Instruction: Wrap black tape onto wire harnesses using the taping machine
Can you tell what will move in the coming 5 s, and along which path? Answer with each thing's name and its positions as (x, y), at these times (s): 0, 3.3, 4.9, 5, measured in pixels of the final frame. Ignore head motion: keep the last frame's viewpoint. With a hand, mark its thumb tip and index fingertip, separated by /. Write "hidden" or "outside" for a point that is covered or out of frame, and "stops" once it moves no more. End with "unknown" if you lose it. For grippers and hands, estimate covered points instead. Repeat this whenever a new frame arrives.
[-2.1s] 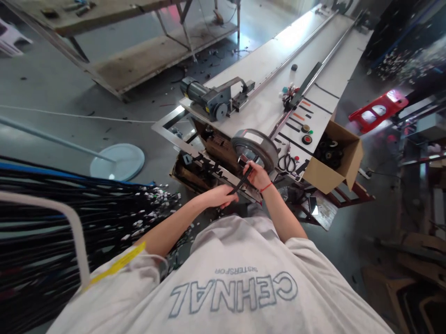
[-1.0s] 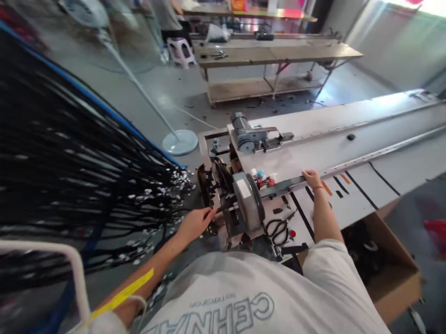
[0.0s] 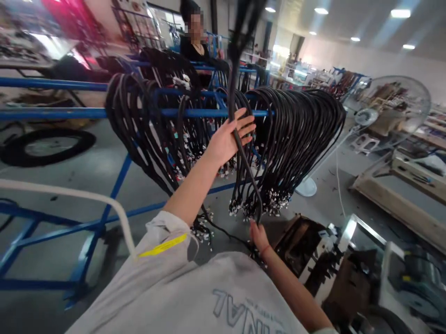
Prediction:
black wire harness with coloured connectors: hidden outside (341, 301) (340, 306)
left hand: (243, 120)/(252, 121) outside/(348, 332) (338, 294)/(324, 287) (343, 301)/(329, 294)

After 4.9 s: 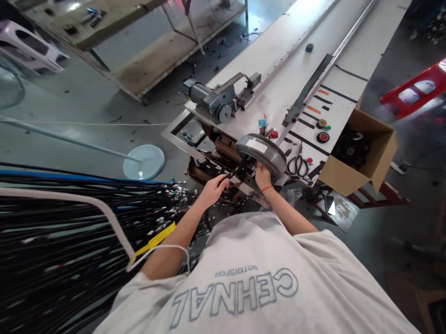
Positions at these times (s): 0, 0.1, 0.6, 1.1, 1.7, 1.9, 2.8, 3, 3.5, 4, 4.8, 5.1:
black wire harness with coloured connectors: (233, 173) (238, 172) (239, 172) (240, 179) (265, 145) (263, 141) (255, 148) (257, 146) (235, 188) (230, 197) (249, 173) (245, 175)
sliding clamp with long grey lever: (307, 90) (307, 90) (307, 90) (307, 90) (307, 90) (307, 90) (283, 126) (290, 119) (293, 113) stops
left hand: (229, 179)/(229, 185) (233, 174)/(233, 180) (237, 174)/(237, 181) (240, 181)/(240, 188) (252, 168)/(253, 169) (249, 171)/(251, 170) (249, 172)/(252, 170) (252, 171)/(253, 170) (237, 198)/(233, 202) (228, 210)/(227, 214) (249, 174)/(247, 181) (244, 179)/(239, 189)

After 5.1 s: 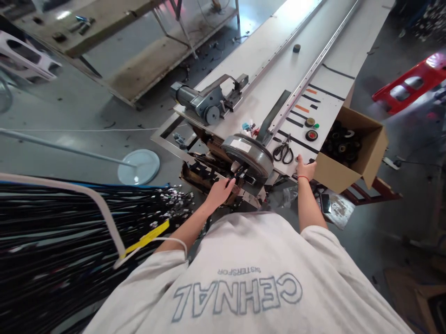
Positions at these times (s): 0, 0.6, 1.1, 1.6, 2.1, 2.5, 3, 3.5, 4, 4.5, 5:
black wire harness with coloured connectors: (236, 175) (232, 178) (230, 181) (229, 184) (230, 189) (231, 185) (234, 177) (236, 178) (241, 178) (239, 178) (227, 196)
left hand: (235, 179)/(229, 189) (234, 181)/(230, 191) (232, 183)/(231, 191) (227, 190)/(226, 198) (229, 197)/(228, 204) (229, 191)/(231, 197) (237, 180)/(237, 185) (232, 175)/(232, 172) (253, 188)/(251, 193) (246, 184)/(243, 191) (227, 208)/(225, 213)

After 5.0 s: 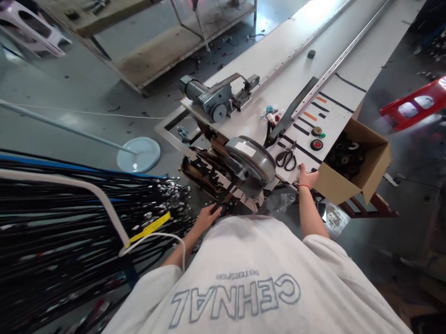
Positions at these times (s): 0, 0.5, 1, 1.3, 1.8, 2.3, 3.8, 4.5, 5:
black wire harness with coloured connectors: (224, 197) (228, 187) (237, 183) (236, 180) (225, 195) (229, 185) hidden (286, 123) (283, 128)
left hand: (223, 209)/(220, 213) (228, 195)/(226, 200) (233, 184)/(233, 193) (233, 185)/(232, 194) (215, 211)/(213, 214) (225, 194)/(222, 200) unknown

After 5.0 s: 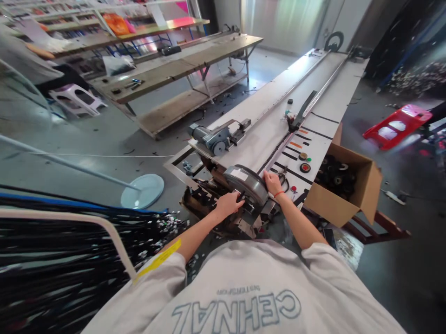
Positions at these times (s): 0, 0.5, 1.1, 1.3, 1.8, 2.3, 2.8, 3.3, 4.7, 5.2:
black wire harness with coloured connectors: (272, 155) (262, 159) (226, 197) (233, 201) (238, 203) (232, 207) (224, 211) (231, 201) (232, 197) (233, 204)
black scissors: (282, 180) (270, 216) (279, 208) (279, 193) stops
left hand: (243, 201)/(239, 201) (228, 187)/(224, 183) (228, 192)/(232, 208) (233, 197)/(236, 193) (242, 203)/(243, 202) (235, 213)/(230, 220) (222, 222)/(220, 227) (226, 201)/(227, 208) (228, 202)/(231, 207) (234, 207)/(233, 209)
right hand: (263, 170)/(262, 181) (262, 216)/(260, 218) (272, 201)/(273, 218) (278, 199)/(281, 202) (305, 165)/(308, 161) (303, 167)/(308, 161) (303, 167)/(308, 161) (238, 213)/(235, 205) (239, 199)/(236, 196) (231, 200)/(225, 192)

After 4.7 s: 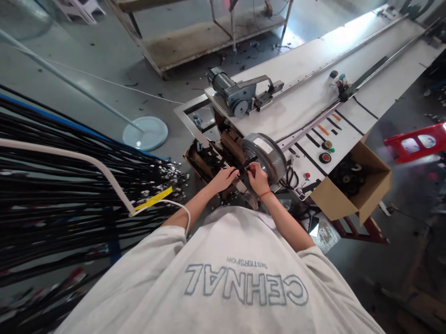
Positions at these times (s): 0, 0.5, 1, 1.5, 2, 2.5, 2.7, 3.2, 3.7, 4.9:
black wire harness with coloured connectors: (242, 168) (243, 175) (233, 185) (230, 188) (236, 182) (241, 177) (229, 192) (219, 192) (230, 183) hidden
left hand: (239, 171)/(239, 177) (243, 178)/(241, 179) (226, 195)/(225, 197) (223, 197)/(220, 202) (234, 186)/(232, 190) (241, 184)/(238, 187) (227, 201)/(224, 203) (213, 200)/(207, 206) (227, 188)/(221, 194) unknown
right hand: (250, 172)/(247, 167) (242, 170)/(238, 161) (311, 174)/(318, 181) (310, 175)/(316, 184) stops

